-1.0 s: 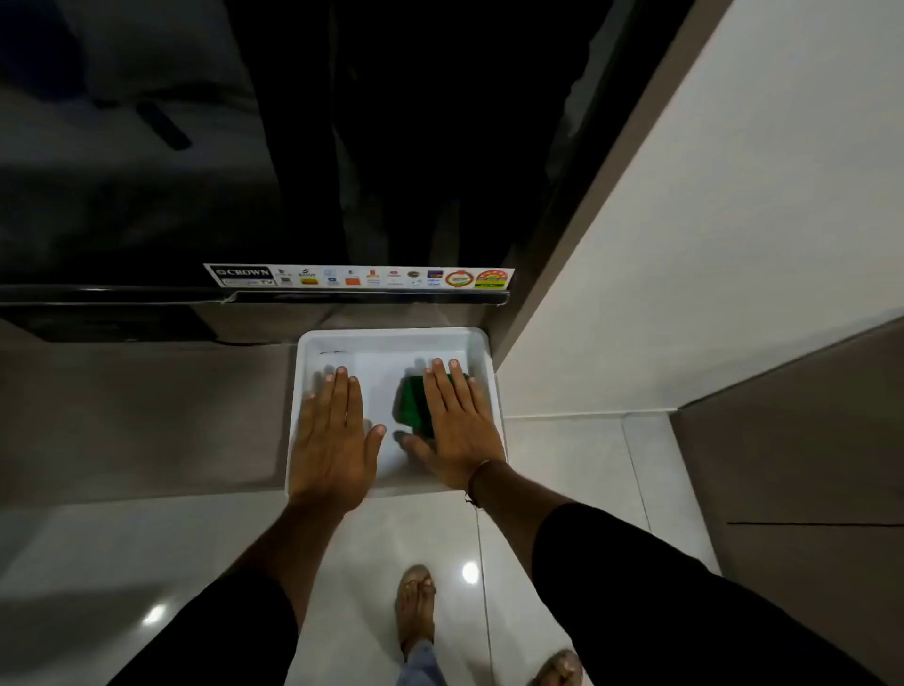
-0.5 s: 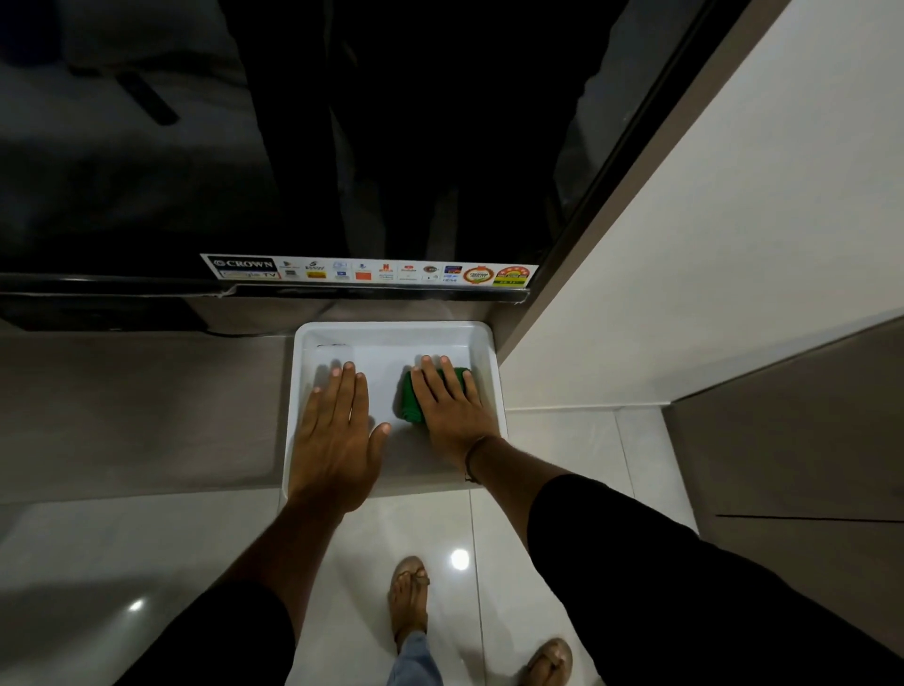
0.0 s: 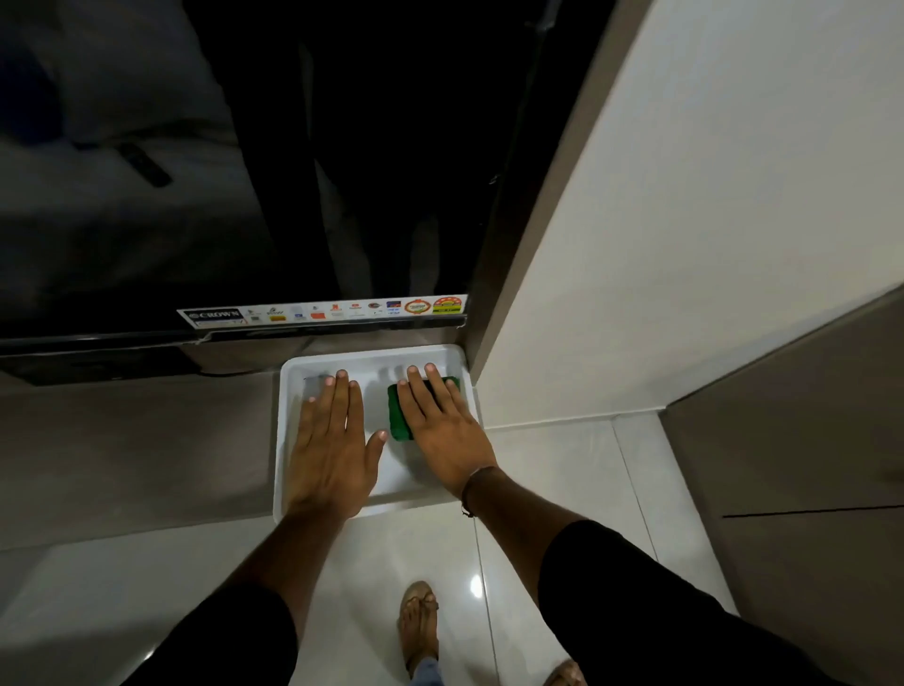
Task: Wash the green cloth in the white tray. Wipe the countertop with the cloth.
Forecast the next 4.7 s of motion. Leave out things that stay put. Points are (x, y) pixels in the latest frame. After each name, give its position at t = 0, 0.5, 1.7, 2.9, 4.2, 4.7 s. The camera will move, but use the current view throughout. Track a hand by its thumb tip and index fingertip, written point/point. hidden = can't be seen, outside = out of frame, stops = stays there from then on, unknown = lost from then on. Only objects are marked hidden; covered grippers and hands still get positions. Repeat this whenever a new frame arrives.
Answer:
green cloth: (415, 407) (688, 439) outside outside outside outside
left hand: (378, 426)/(347, 387) (654, 463)/(614, 400) outside outside stops
right hand: (416, 434)/(407, 377) (710, 465)/(717, 408) outside outside outside outside

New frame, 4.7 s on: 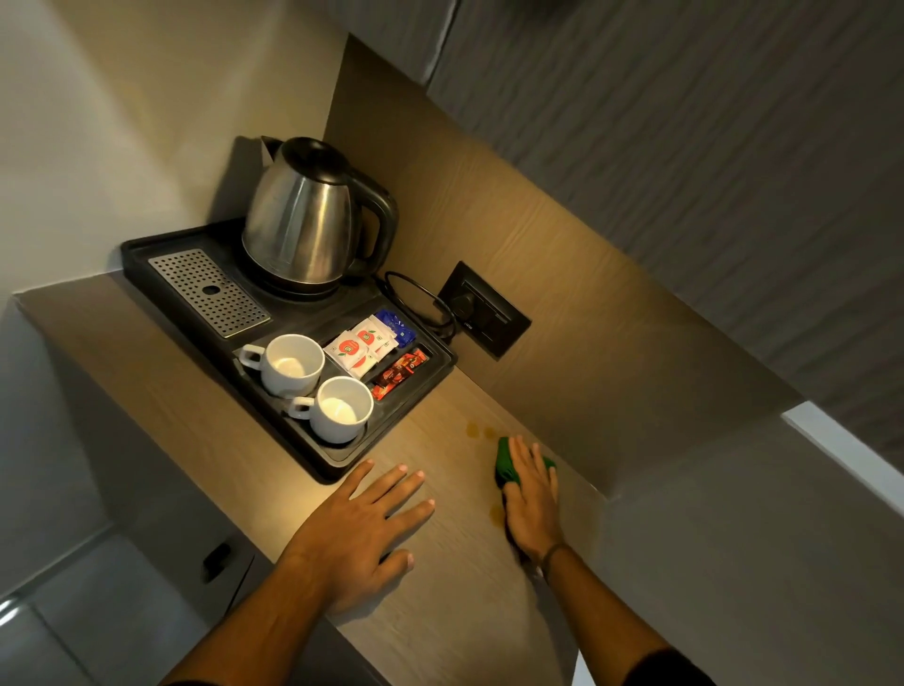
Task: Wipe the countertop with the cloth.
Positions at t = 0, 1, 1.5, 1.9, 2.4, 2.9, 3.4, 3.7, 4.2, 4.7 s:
green cloth: (516, 465) (465, 423) (481, 495) (502, 529) (528, 523) (527, 535) (518, 554) (518, 545) (461, 607) outside
left hand: (418, 549)/(434, 494) (417, 549)/(434, 496) (418, 550)/(435, 496) (418, 550)/(435, 495) (416, 549)/(434, 494) (415, 549)/(433, 495) (416, 550)/(433, 496) (414, 551)/(432, 499) (344, 625)/(347, 527) outside
right hand: (516, 491)/(517, 446) (458, 450)/(457, 406) (478, 517)/(475, 468) (505, 553)/(496, 499) (519, 557)/(518, 497) (526, 566)/(520, 505) (514, 583)/(515, 519) (510, 582)/(518, 510) (438, 649)/(462, 565) outside

